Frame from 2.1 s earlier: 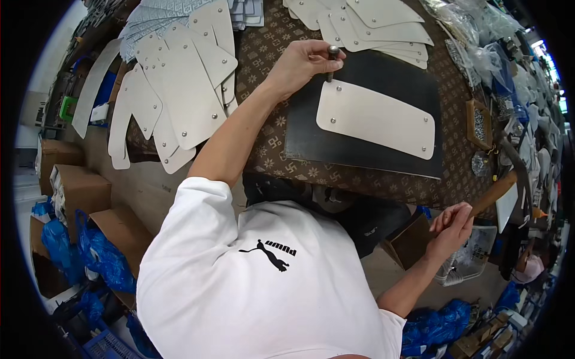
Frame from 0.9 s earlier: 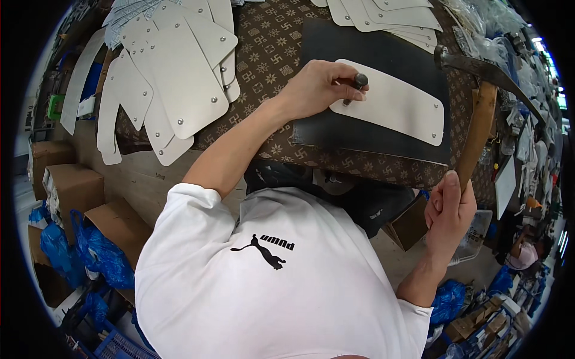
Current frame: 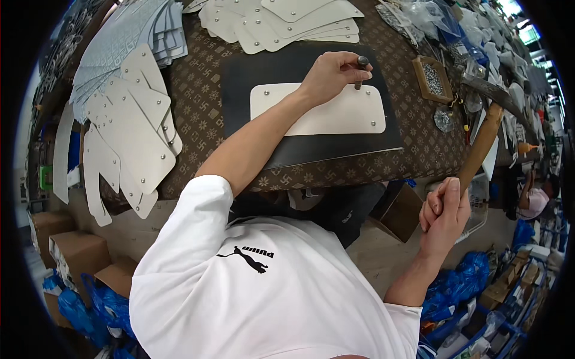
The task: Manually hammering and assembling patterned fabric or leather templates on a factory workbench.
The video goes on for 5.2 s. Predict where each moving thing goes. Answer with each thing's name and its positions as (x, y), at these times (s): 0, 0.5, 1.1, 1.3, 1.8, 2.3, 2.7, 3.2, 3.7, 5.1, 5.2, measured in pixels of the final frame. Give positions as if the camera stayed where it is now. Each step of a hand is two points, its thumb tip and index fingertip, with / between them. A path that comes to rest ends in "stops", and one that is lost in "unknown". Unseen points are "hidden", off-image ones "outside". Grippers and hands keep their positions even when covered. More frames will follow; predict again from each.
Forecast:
wooden-handled hammer: (482, 142) (484, 144) (486, 146) (539, 243) (443, 129) (430, 105) (434, 107) (436, 103) (436, 103) (537, 144) (538, 140)
metal rivet punch: (360, 72) (376, 81) (381, 113) (384, 110) (342, 82) (258, 78) outside (122, 158) (122, 125) (275, 74) (278, 73)
cream riveted panel: (322, 110) (322, 110) (322, 110) (322, 110) (322, 110) (309, 100) (301, 13) stops
cream riveted panel: (135, 144) (135, 144) (135, 144) (135, 144) (135, 144) (135, 144) (135, 144) (141, 142) (135, 101) (321, 112) (321, 112)
left hand: (369, 75)/(367, 72) (379, 87)/(379, 84) (389, 118)/(388, 116) (386, 117)/(388, 113) (354, 93)/(346, 87) (264, 100)/(258, 78) outside (131, 150)/(127, 160) (129, 121)/(123, 121) (281, 81)/(281, 73) (283, 80)/(283, 73)
right hand: (456, 178)/(441, 191) (537, 186)/(520, 177) (463, 182)/(451, 198) (526, 239)/(506, 239) (426, 159)/(421, 175) (415, 118)/(405, 129) (416, 121)/(410, 132) (421, 113)/(417, 114) (422, 116)/(414, 125) (514, 160)/(468, 136) (426, 133)/(392, 125)

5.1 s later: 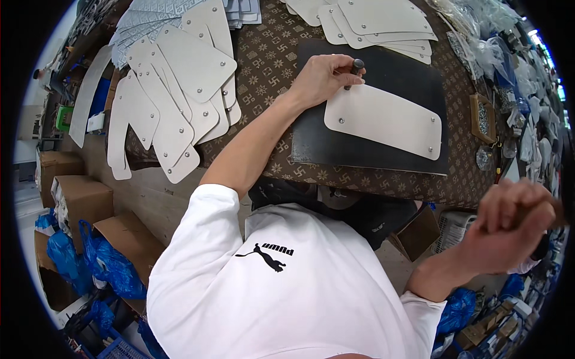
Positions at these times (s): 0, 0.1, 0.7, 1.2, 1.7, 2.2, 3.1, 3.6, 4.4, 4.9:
wooden-handled hammer: (559, 212) (560, 209) (457, 134) (414, 140) (505, 194) (514, 219) (524, 274) (480, 169) (476, 149) (478, 148)
metal rivet punch: (354, 72) (358, 72) (349, 103) (352, 111) (434, 100) (440, 111) (438, 140) (367, 74) hidden hidden
cream riveted panel: (384, 121) (384, 121) (384, 121) (384, 121) (384, 121) (384, 121) (384, 121) (387, 118) (384, 19) outside
left hand: (359, 81)/(360, 73) (362, 81)/(362, 73) (356, 108)/(359, 103) (353, 119)/(359, 112) (439, 105)/(440, 101) (441, 117)/(442, 112) (438, 150)/(440, 146) (370, 100)/(373, 68) (394, 52)/(400, 39) (368, 10)/(374, 6)
right hand: (543, 218)/(521, 192) (496, 180)/(472, 164) (438, 177)/(430, 196) (405, 184)/(407, 197) (482, 218)/(468, 229) (532, 240)/(518, 233) (504, 261)/(491, 254) (463, 185)/(454, 197) (459, 156)/(449, 163) (462, 156)/(454, 165)

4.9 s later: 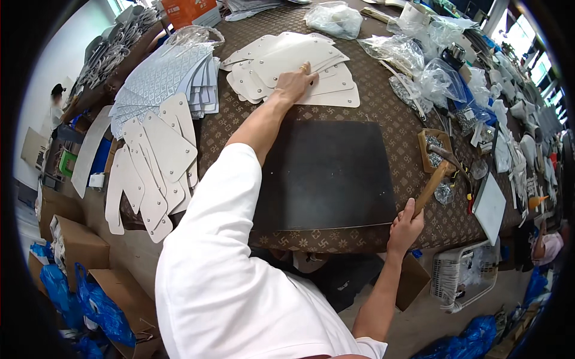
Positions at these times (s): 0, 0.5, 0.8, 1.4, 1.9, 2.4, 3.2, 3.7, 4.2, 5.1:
wooden-handled hammer: (432, 185) (436, 184) (439, 185) (433, 186) (434, 189) (443, 213) (310, 169) (352, 187) (350, 197) hidden
metal rivet punch: hidden (148, 156) (133, 165) (108, 183) (279, 158) (261, 135) (278, 152) (272, 181) (273, 181) (374, 164)
cream riveted panel: (295, 59) (280, 54) stops
cream riveted panel: (131, 181) (131, 181) (135, 172) (111, 164) (305, 188) (318, 184) stops
left hand: (311, 81)/(317, 75) (154, 154)/(147, 152) (147, 182)/(135, 191) (111, 178)/(109, 178) (280, 168)/(277, 160) (265, 137)/(267, 130) (283, 159)/(284, 151) (269, 184)/(277, 178) (275, 185)/(280, 179) (376, 167)/(378, 162)
right hand: (415, 198)/(409, 210) (419, 195)/(411, 205) (420, 195)/(413, 206) (419, 196)/(412, 206) (418, 203)/(410, 213) (416, 240)/(403, 253) (313, 209)/(321, 222) (340, 235)/(339, 251) (344, 242)/(344, 256) (500, 275)/(475, 263)

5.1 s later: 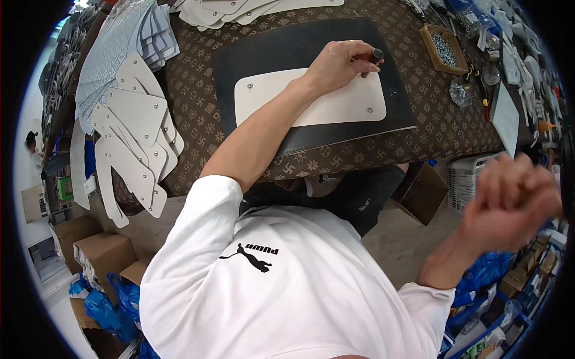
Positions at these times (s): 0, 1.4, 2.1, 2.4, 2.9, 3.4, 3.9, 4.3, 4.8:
wooden-handled hammer: hidden (450, 96) (454, 86) (449, 77) (452, 80) (444, 83) (405, 84) (395, 72) (378, 54)
metal rivet punch: (372, 61) (262, 69) (162, 10) (124, 89) (111, 185) (269, 44) (249, 51) (260, 49) (256, 79)
cream riveted panel: (314, 99) (309, 95) outside stops
cream riveted panel: (128, 163) (128, 163) (128, 163) (129, 171) (125, 171) (286, 86) (309, 77) stops
left hand: (374, 65)/(376, 59) (273, 91)/(267, 66) (171, 13)/(161, 12) (133, 153)/(117, 165) (117, 176)/(117, 182) (282, 45)/(271, 35) (256, 52)/(256, 45) (266, 54)/(263, 46) (261, 80)/(263, 70)
right hand: (552, 204)/(526, 182) (433, 115)/(425, 135) (438, 99)/(427, 112) (436, 90)/(424, 106) (436, 95)/(427, 110) (428, 103)/(419, 121) (389, 127)/(386, 150) (504, 48)/(444, 63) (370, 116)/(376, 147)

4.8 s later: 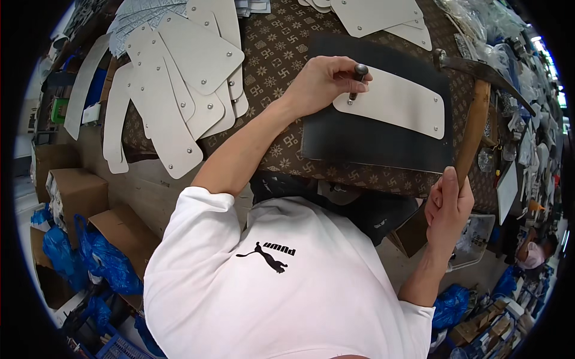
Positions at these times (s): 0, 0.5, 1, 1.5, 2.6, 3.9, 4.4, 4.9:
wooden-handled hammer: (474, 126) (416, 130) (507, 183) (511, 141) (490, 172) (483, 150) (481, 154) (501, 187)
metal rivet punch: (357, 82) (361, 90) (441, 85) (438, 89) (438, 98) hidden (129, 92) (383, 73)
cream riveted panel: (169, 124) (169, 124) (169, 124) (169, 124) (169, 124) (164, 119) (162, 70) (379, 119)
left hand: (363, 86)/(366, 78) (362, 100)/(364, 91) (447, 91)/(448, 86) (440, 99)/(441, 94) (441, 106)/(439, 101) (168, 115)/(144, 127) (146, 85)/(136, 85) (392, 85)/(384, 74)
right hand: (452, 165)/(444, 187) (413, 173)/(413, 188) (485, 205)/(471, 216) (491, 157)/(480, 170) (468, 187)/(459, 200) (467, 155)/(456, 156) (464, 160)/(455, 170) (479, 193)/(464, 201)

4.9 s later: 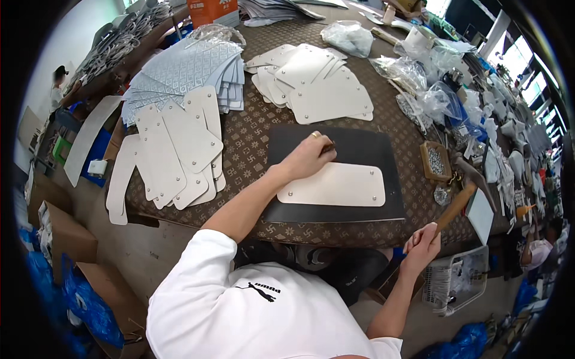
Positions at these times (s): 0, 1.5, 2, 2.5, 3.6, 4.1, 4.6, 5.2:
wooden-handled hammer: (456, 206) (384, 172) (395, 195) (449, 201) (493, 252) (424, 200) (436, 198) (436, 189)
metal rivet punch: (328, 147) (299, 180) (312, 175) (383, 162) (386, 189) (311, 150) (291, 134) hidden
cream riveted panel: (331, 185) (335, 183) (335, 183) (335, 183) (335, 183) (339, 186) (333, 160) hidden
left hand: (336, 155)/(330, 148) (301, 187)/(305, 181) (321, 181)/(325, 174) (386, 167)/(386, 164) (388, 196)/(390, 193) (317, 163)/(318, 144) (299, 146)/(289, 137) (173, 157)/(149, 158)
right hand: (434, 221)/(422, 233) (369, 206)/(370, 225) (376, 229)/(378, 243) (435, 222)/(428, 240) (452, 248)/(440, 255) (408, 216)/(403, 226) (421, 205)/(413, 215) (421, 196)/(414, 201)

